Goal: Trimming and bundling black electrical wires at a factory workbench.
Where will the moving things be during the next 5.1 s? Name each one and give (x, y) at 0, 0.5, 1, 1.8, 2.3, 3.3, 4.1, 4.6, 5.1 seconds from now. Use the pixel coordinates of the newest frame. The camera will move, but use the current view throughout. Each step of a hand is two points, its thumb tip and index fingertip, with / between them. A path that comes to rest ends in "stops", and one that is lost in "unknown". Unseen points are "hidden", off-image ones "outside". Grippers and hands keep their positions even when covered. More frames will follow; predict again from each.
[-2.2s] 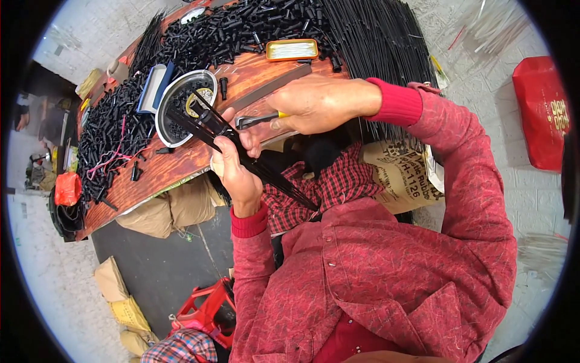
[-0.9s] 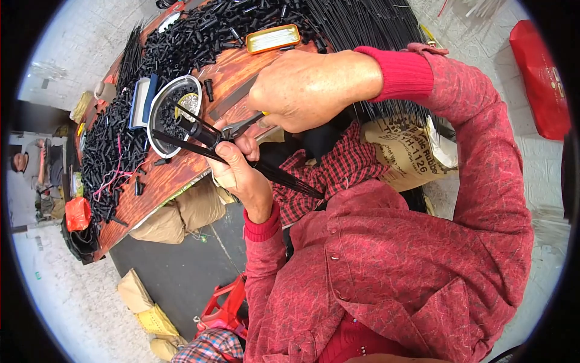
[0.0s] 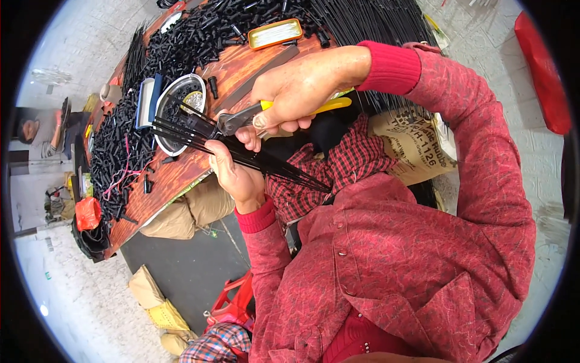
yellow-handled cutting pliers: (283, 108) (290, 114) (294, 112) (281, 114) (273, 118) (296, 120) (291, 133) (283, 126) (286, 120)
left hand: (201, 143)/(223, 113) (227, 137)/(225, 110) (257, 132)/(231, 107) (252, 130)/(234, 114) (250, 140)/(233, 117) (255, 142)/(245, 121) (254, 139)/(240, 121) (248, 145)/(242, 131) (253, 139)/(253, 130)
right hand: (262, 129)/(281, 133) (273, 129)/(288, 136) (280, 122)/(284, 131) (277, 123)/(265, 115) (275, 126)/(271, 111) (280, 134)/(296, 140) (278, 141)/(294, 140) (270, 138)/(281, 144) (271, 131)/(287, 132)

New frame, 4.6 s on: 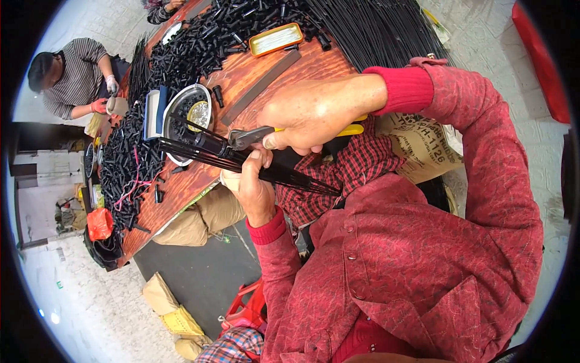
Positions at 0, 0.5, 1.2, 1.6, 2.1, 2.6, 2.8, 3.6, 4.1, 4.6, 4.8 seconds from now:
bundle of thin black rods: (245, 163) (246, 156) (255, 147) (246, 139) (205, 232) (404, 167) (401, 140) (302, 140) (294, 115) (299, 120) (302, 116)
yellow-handled cutting pliers: (288, 132) (292, 122) (290, 78) (289, 87) (302, 81) stops
left hand: (255, 151)/(248, 138) (260, 145)/(259, 136) (268, 145)/(265, 134) (266, 142)/(271, 135) (138, 269)/(141, 262) (292, 164)/(309, 165) (322, 143)/(332, 142) (320, 162)/(328, 153) (322, 159)/(326, 151) (324, 160)/(328, 153) (317, 168)/(335, 170)
right hand: (276, 144)/(288, 149) (277, 137)/(293, 137) (283, 93)/(280, 80) (294, 92)/(293, 81) (344, 156)/(341, 152) (425, 195)/(397, 187) (355, 152)/(366, 164) (286, 146)/(312, 166) (274, 125)/(298, 147) (281, 124)/(301, 144) (282, 128)/(302, 146)

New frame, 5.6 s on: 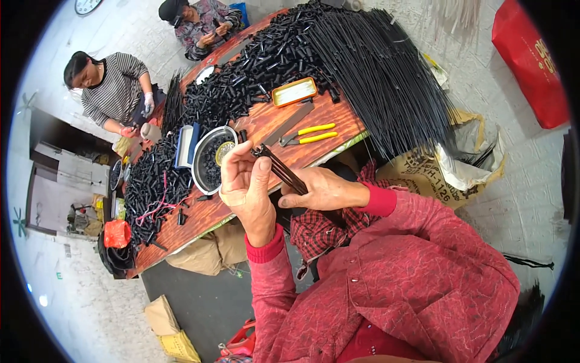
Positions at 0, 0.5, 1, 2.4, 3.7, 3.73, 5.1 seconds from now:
bundle of thin black rods: (297, 185) (292, 170) (289, 167) (290, 173) (291, 179) (290, 179) (285, 180)
left hand: (264, 157)/(245, 142) (265, 152)/(247, 137) (262, 150)/(239, 133) (251, 157)/(248, 147) (238, 162)/(238, 155) (238, 162)/(237, 155) (232, 163)/(234, 153)
right hand: (281, 203)/(293, 192) (275, 159)/(279, 156) (266, 138)/(258, 141) (266, 141)/(267, 142) (272, 159)/(273, 164) (271, 159)/(272, 164) (264, 154)/(270, 161)

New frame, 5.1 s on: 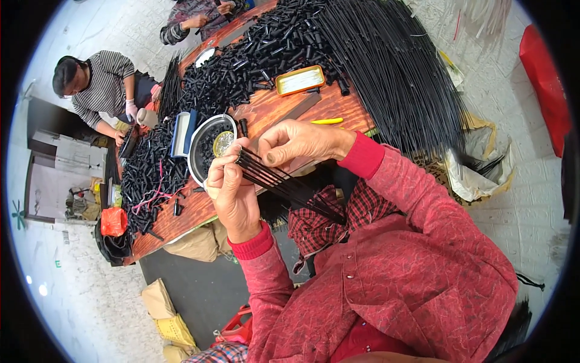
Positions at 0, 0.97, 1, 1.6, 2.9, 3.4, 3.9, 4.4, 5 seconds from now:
left hand: (230, 167)/(232, 155) (223, 155)/(230, 141) (223, 157)/(230, 143) (220, 158)/(233, 145) (224, 156)/(236, 143) (230, 153)/(232, 137) (232, 153)/(232, 139) (235, 154)/(234, 142) (255, 151)/(247, 138)
right hand: (266, 158)/(272, 164) (267, 150)/(269, 151) (268, 150)/(270, 151) (269, 159)/(270, 156) (276, 165)/(272, 156) (276, 165)/(272, 156) (277, 166)/(272, 158) (280, 167)/(275, 161) (266, 133)/(255, 141)

